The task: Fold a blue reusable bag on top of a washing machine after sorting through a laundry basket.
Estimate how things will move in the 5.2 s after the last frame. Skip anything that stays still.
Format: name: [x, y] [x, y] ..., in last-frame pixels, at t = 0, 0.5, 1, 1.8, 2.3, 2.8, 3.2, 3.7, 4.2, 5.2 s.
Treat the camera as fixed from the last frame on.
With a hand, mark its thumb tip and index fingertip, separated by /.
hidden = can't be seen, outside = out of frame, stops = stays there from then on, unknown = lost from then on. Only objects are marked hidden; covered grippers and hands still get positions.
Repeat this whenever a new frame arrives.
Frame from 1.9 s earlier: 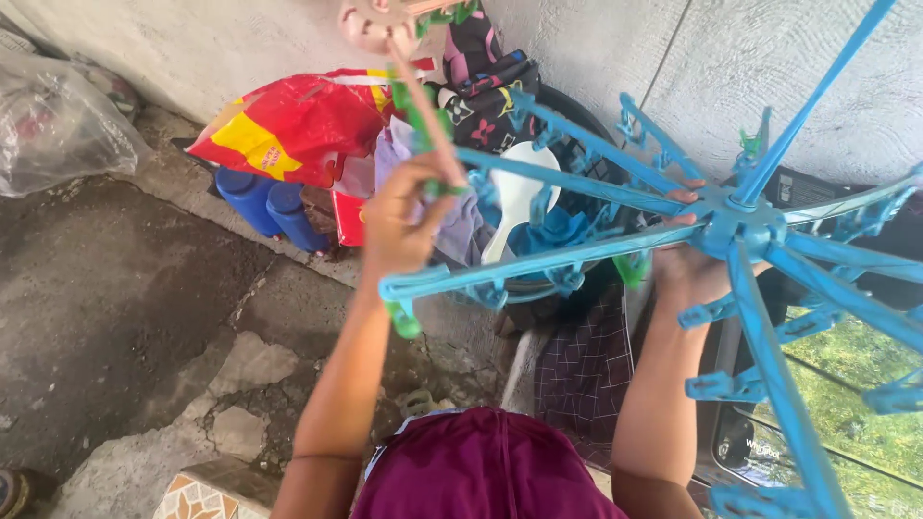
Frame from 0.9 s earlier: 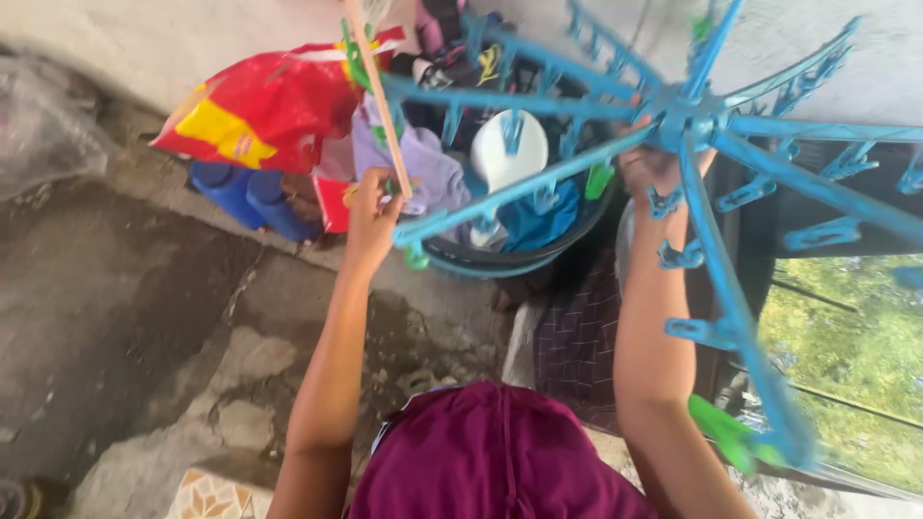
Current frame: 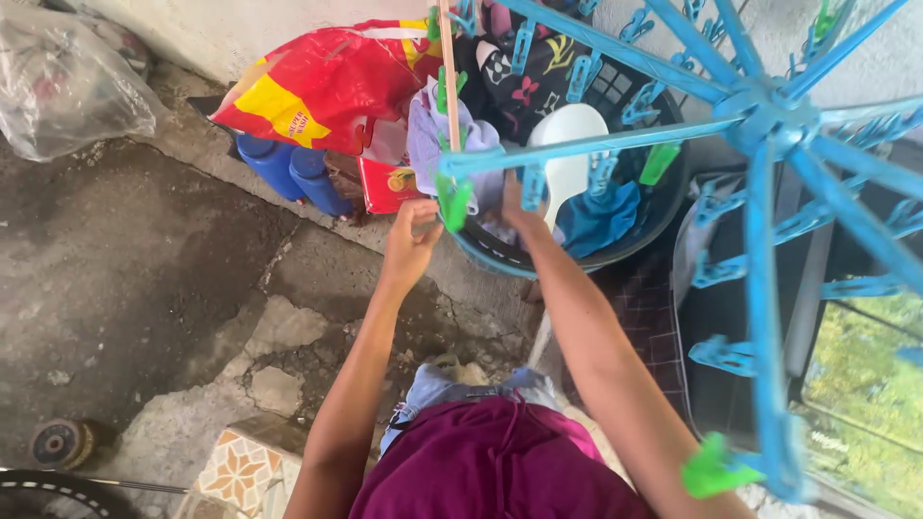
blue reusable tote bag: [600, 216] [600, 216] [600, 216] [600, 216] [628, 179] [721, 185] [667, 189] [596, 211] [562, 255] [815, 461]
lavender towel: [459, 151] [576, 158] [643, 139] [508, 138] [500, 121] [521, 125] [559, 184] stops
left hand: [442, 228]/[432, 205] [470, 188]/[463, 138] [484, 181]/[488, 155] [486, 198]/[495, 177] [512, 136]/[516, 103] [520, 142]/[526, 130] [580, 205]/[557, 159] [459, 184]/[451, 163] [452, 296]/[434, 272] [542, 377]/[545, 339]
right hand: [491, 208]/[515, 160] [631, 175]/[663, 155] [693, 167]/[723, 172] [575, 209]/[587, 195] [775, 171]/[781, 151] [821, 288]/[808, 289] [702, 305]/[691, 307] [570, 342]/[570, 335] [546, 352]/[547, 332] [851, 452]/[869, 440]

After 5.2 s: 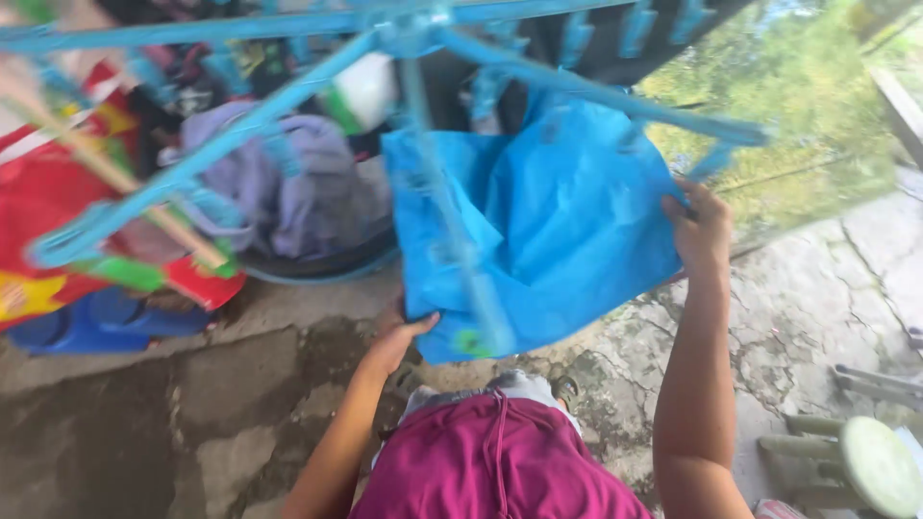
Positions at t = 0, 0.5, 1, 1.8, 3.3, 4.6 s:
blue reusable tote bag: [534, 223] [744, 199] [865, 389] outside [765, 180] [728, 211]
left hand: [433, 313]/[420, 281] [647, 227]/[631, 206] [853, 252]/[854, 241] outside [733, 22]/[703, 8] [604, 131]/[596, 109]
right hand: [660, 198]/[666, 181] [922, 243]/outside outside outside [921, 73]/outside [771, 93]/[791, 78]

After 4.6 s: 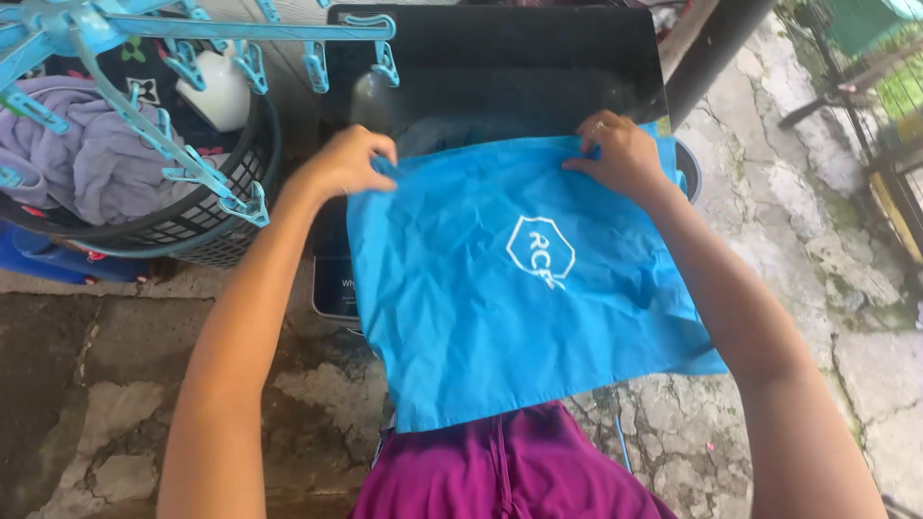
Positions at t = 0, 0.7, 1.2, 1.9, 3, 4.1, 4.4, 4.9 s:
blue reusable tote bag: [519, 274] [515, 201] [513, 196] [513, 157] [510, 164] [535, 141] [575, 135] [610, 155]
left hand: [392, 183]/[387, 163] [390, 121]/[378, 88] [393, 165]/[384, 127] [376, 234]/[391, 225] [457, 252]/[472, 240] [431, 251]/[451, 221] [507, 242]/[511, 211] [480, 112]/[463, 76]
right hand: [567, 165]/[590, 153] [512, 118]/[511, 77] [623, 196]/[634, 121] [661, 220]/[641, 208] [544, 258]/[528, 240] [647, 260]/[634, 207] [534, 267]/[513, 188] [641, 258]/[619, 249]

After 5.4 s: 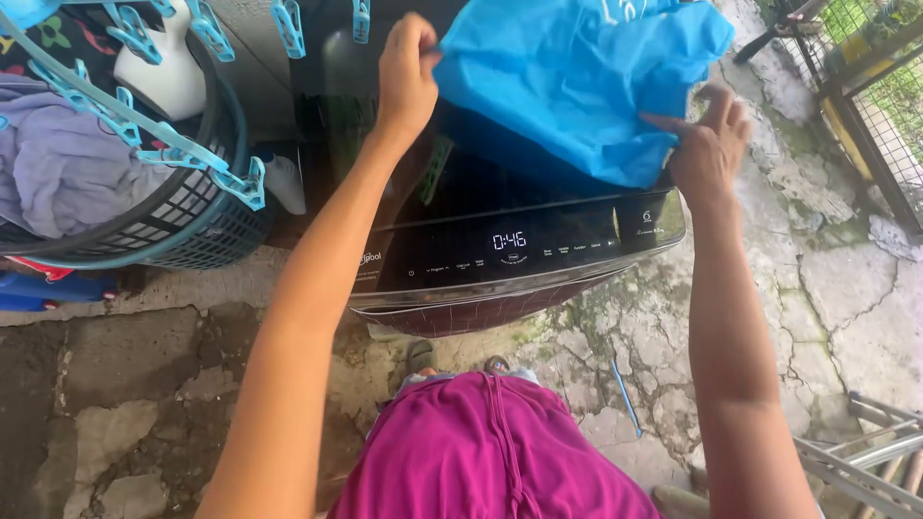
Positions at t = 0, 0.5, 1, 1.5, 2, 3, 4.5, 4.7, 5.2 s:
blue reusable tote bag: [577, 79] [576, 111] [523, 78] [539, 91] [537, 89] [507, 75] [446, 102] [452, 99] [474, 107]
left hand: [438, 62]/[434, 50] [407, 155]/[436, 131] [363, 170]/[375, 160] [419, 178]/[436, 168] [434, 204]/[459, 147] [462, 199]/[496, 131] [348, 211]/[378, 195] [338, 207]/[383, 187] [359, 204]/[371, 178]
right hand: [665, 135]/[642, 123] [621, 242]/[659, 187] [633, 137]/[643, 117] [655, 172]/[658, 164] [628, 207]/[625, 166] [586, 206]/[570, 180] [612, 98]/[570, 99] [626, 103]/[588, 104] [634, 174]/[610, 130]

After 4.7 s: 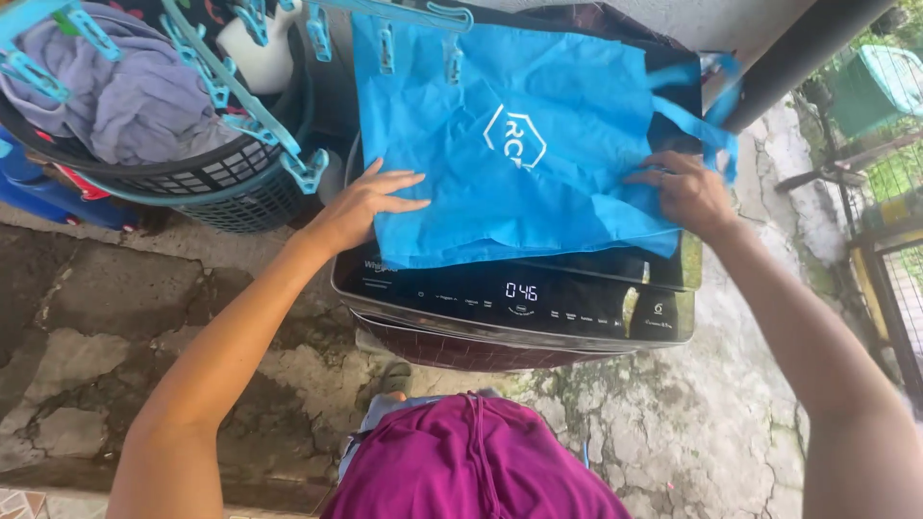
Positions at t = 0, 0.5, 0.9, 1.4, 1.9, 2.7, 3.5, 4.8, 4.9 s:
blue reusable tote bag: [512, 144] [531, 156] [526, 166] [546, 174] [541, 174] [558, 169] [567, 166] [565, 183] [565, 184]
left hand: [384, 209]/[429, 203] [405, 211]/[423, 192] [377, 178]/[379, 180] [400, 143]/[397, 160] [409, 142]/[405, 143] [426, 136]/[412, 131] [509, 155]/[517, 116] [514, 174]/[523, 138] [514, 175]/[525, 138]
right hand: [665, 189]/[631, 181] [659, 253]/[647, 208] [651, 270]/[634, 238] [668, 218]/[672, 199] [610, 213]/[626, 176] [614, 133]/[620, 131] [532, 146]/[533, 105] [855, 262]/[834, 280] [776, 230]/[753, 263]

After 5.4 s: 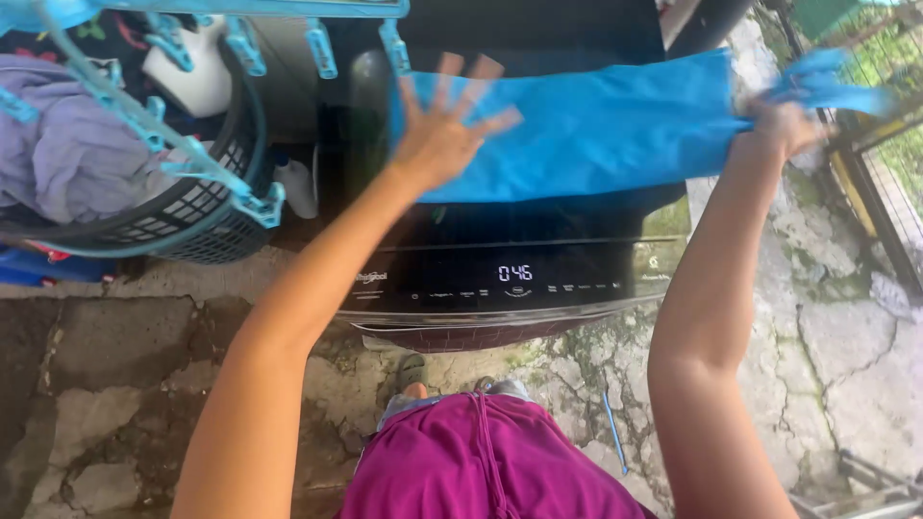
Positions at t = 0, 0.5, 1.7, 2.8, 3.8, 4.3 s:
blue reusable tote bag: [562, 133] [554, 128] [587, 130] [555, 125] [533, 139] [529, 139]
left hand: [487, 136]/[513, 105] [462, 170]/[492, 154] [504, 159]/[547, 153] [484, 149]/[517, 142] [551, 173]/[544, 120] [522, 161]/[512, 88]
right hand: [778, 92]/[824, 92] [599, 114]/[584, 80] [604, 174]/[601, 158] [626, 165]/[581, 130] [570, 90]/[604, 101] outside

